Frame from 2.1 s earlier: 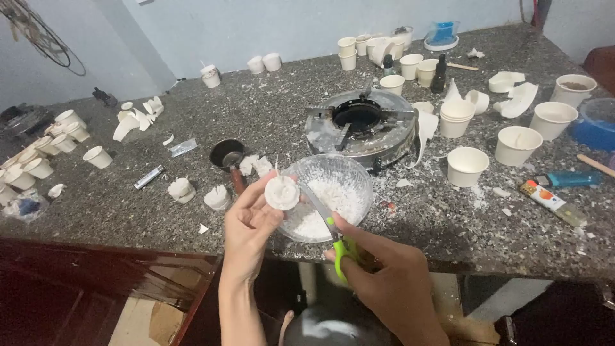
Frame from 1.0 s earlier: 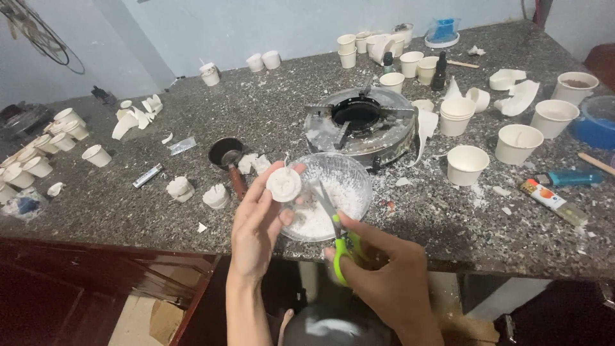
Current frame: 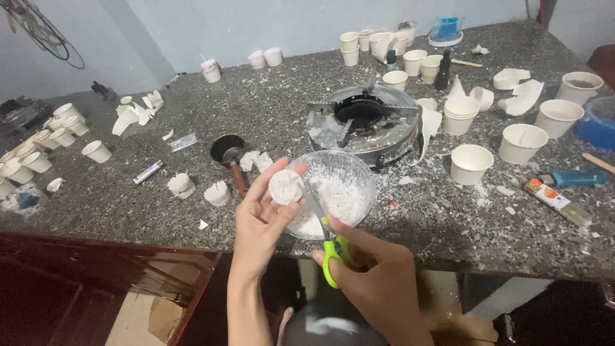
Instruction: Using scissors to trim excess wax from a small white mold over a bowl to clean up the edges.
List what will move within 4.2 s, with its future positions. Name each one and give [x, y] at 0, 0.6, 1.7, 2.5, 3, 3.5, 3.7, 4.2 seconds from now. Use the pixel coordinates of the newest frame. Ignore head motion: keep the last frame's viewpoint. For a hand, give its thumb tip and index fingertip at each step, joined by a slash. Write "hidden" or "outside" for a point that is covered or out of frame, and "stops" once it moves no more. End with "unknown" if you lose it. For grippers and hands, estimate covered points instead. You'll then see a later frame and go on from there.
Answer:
small white wax candle: [286, 187] [294, 189] [301, 194] [295, 186] [295, 185] [296, 183] [295, 184] [300, 183]
green-handled scissors: [329, 231] [340, 224] [339, 230] [339, 225] [337, 227] [337, 228] [337, 228] [344, 222]
left hand: [302, 204]/[288, 160] [308, 204]/[295, 161] [306, 212]/[303, 177] [287, 195]/[291, 170] [310, 204]/[298, 166] [308, 203]/[293, 157] [307, 202]/[297, 164] [306, 200]/[297, 157]
right hand: [319, 257]/[327, 217] [332, 250]/[340, 212] [339, 257]/[339, 216] [332, 250]/[338, 213] [334, 254]/[340, 214] [331, 252]/[337, 214] [329, 253]/[337, 214] [337, 247]/[344, 211]

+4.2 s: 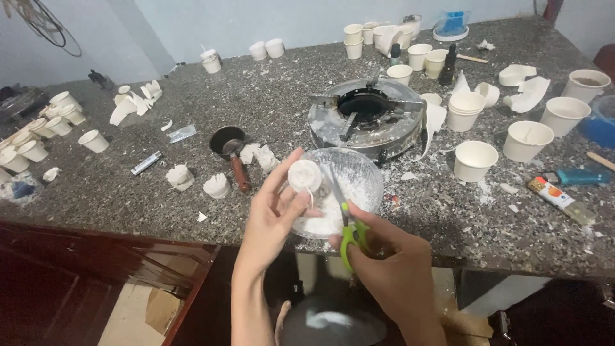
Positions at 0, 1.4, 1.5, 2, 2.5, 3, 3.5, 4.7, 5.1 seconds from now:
green-handled scissors: [348, 217] [341, 218] [342, 218] [368, 207] [340, 218] [341, 219] [352, 214] [338, 218] [350, 214]
left hand: [311, 194]/[302, 149] [323, 191]/[307, 156] [323, 192]/[312, 158] [318, 196]/[311, 159] [312, 192]/[303, 160] [310, 190]/[305, 160] [309, 184]/[308, 146] [304, 184]/[302, 152] [304, 187]/[309, 157]
right hand: [340, 242]/[348, 206] [332, 244]/[340, 209] [333, 245]/[342, 207] [362, 232]/[371, 196] [330, 243]/[339, 206] [330, 245]/[341, 205] [337, 240]/[352, 198] [327, 244]/[337, 207] [344, 236]/[353, 202]

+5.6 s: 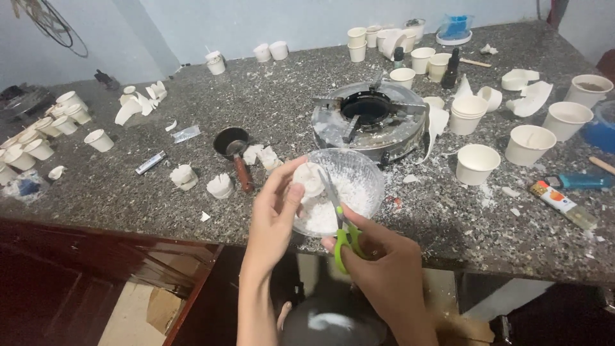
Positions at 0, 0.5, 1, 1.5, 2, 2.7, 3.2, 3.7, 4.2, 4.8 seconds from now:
small white wax candle: [308, 180] [306, 176] [309, 180] [307, 178] [303, 172] [291, 176] [293, 181] [289, 180] [284, 181] [301, 185]
green-handled scissors: [342, 220] [351, 214] [343, 220] [343, 220] [360, 212] [329, 235] [329, 240] [330, 238] [329, 239] [336, 243]
left hand: [302, 183]/[307, 159] [297, 180]/[299, 161] [319, 197]/[309, 160] [315, 193]/[300, 162] [300, 186]/[298, 154] [268, 169]/[295, 146] [271, 169]/[309, 166] [264, 170]/[302, 170] [254, 167]/[296, 155] [282, 171]/[316, 167]
right hand: [330, 245]/[340, 209] [338, 238]/[352, 202] [340, 246]/[343, 210] [331, 246]/[341, 210] [354, 238]/[361, 199] [328, 263]/[329, 221] [322, 268]/[329, 222] [330, 267]/[331, 224] [321, 270]/[328, 223] [333, 274]/[337, 227]

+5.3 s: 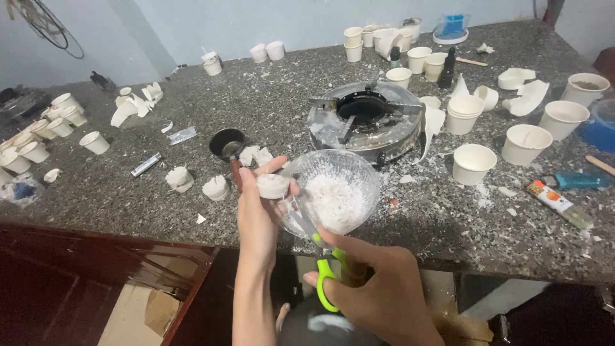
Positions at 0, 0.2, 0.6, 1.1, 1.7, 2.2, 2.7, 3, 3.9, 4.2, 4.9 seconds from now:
small white wax candle: [272, 185] [282, 187] [291, 187] [272, 187] [276, 185] [288, 187] [289, 187] [285, 188] [278, 180] [286, 182] [274, 183]
green-handled scissors: [322, 246] [323, 243] [326, 243] [305, 246] [311, 245] [315, 248] [317, 247] [319, 247] [311, 238] [315, 241] [334, 226]
left hand: [244, 171]/[288, 159] [254, 169]/[298, 163] [272, 171]/[307, 164] [246, 170]/[288, 164] [250, 168]/[292, 164] [266, 171]/[302, 165] [269, 172]/[303, 172] [261, 172]/[299, 172] [253, 171]/[286, 156] [267, 173]/[295, 169] [252, 172]/[284, 152]
right hand: [314, 278]/[320, 229] [316, 274]/[320, 227] [321, 274]/[326, 224] [295, 275]/[297, 236] [311, 274]/[310, 233] [312, 282]/[316, 236] [306, 279]/[316, 232] [310, 271]/[310, 238] [307, 269]/[312, 224] [312, 265]/[316, 229] [325, 254]/[323, 218]

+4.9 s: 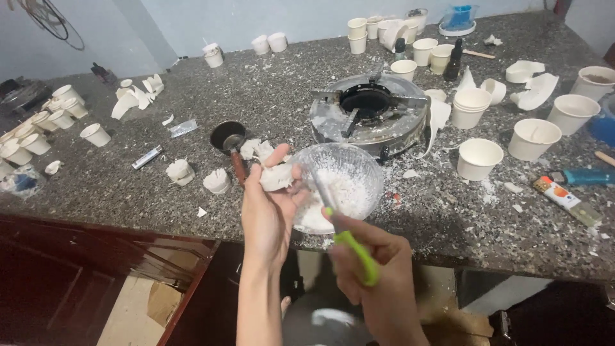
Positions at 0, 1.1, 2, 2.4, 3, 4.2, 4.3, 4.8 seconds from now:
small white wax candle: [276, 177] [280, 176] [288, 182] [276, 182] [271, 177] [277, 173] [279, 174] [287, 178]
green-handled scissors: [336, 222] [313, 237] [322, 239] [310, 242] [313, 239] [345, 226] [337, 229] [332, 238]
left hand: [254, 166]/[286, 146] [251, 165]/[289, 153] [265, 168]/[302, 159] [248, 165]/[291, 155] [241, 165]/[286, 148] [249, 161]/[301, 155] [250, 163]/[306, 156] [260, 163]/[302, 152]
right hand: [327, 250]/[326, 213] [303, 266]/[311, 223] [313, 270]/[321, 223] [316, 274]/[305, 233] [305, 271]/[310, 226] [344, 259]/[350, 211] [330, 262]/[341, 218] [332, 269]/[331, 227]

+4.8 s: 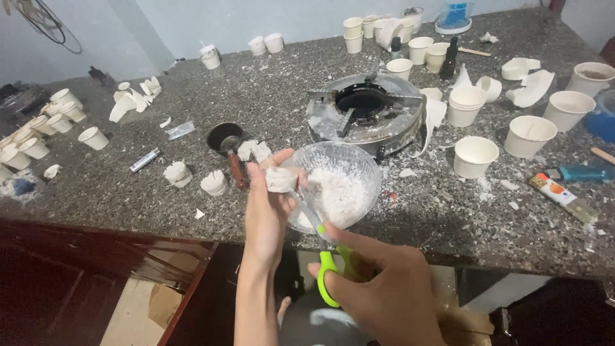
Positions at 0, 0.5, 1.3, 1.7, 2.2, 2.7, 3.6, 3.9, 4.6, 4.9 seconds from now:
small white wax candle: [281, 180] [281, 184] [265, 187] [268, 186] [279, 186] [279, 189] [274, 193] [268, 192] [276, 183] [276, 177]
green-handled scissors: [326, 238] [326, 240] [316, 246] [316, 247] [321, 243] [321, 244] [321, 248] [320, 247] [310, 243] [321, 236]
left hand: [253, 164]/[295, 153] [254, 163]/[298, 176] [241, 167]/[274, 184] [241, 166]/[279, 184] [250, 166]/[292, 181] [250, 169]/[288, 186] [250, 167]/[281, 192] [243, 166]/[275, 188] [258, 164]/[296, 182] [243, 167]/[304, 175]
right hand: [327, 270]/[325, 228] [312, 272]/[322, 229] [330, 274]/[309, 239] [304, 282]/[308, 235] [306, 274]/[312, 232] [309, 274]/[311, 235] [307, 282]/[313, 241] [313, 280]/[312, 239] [316, 278]/[307, 234] [310, 267]/[317, 226]

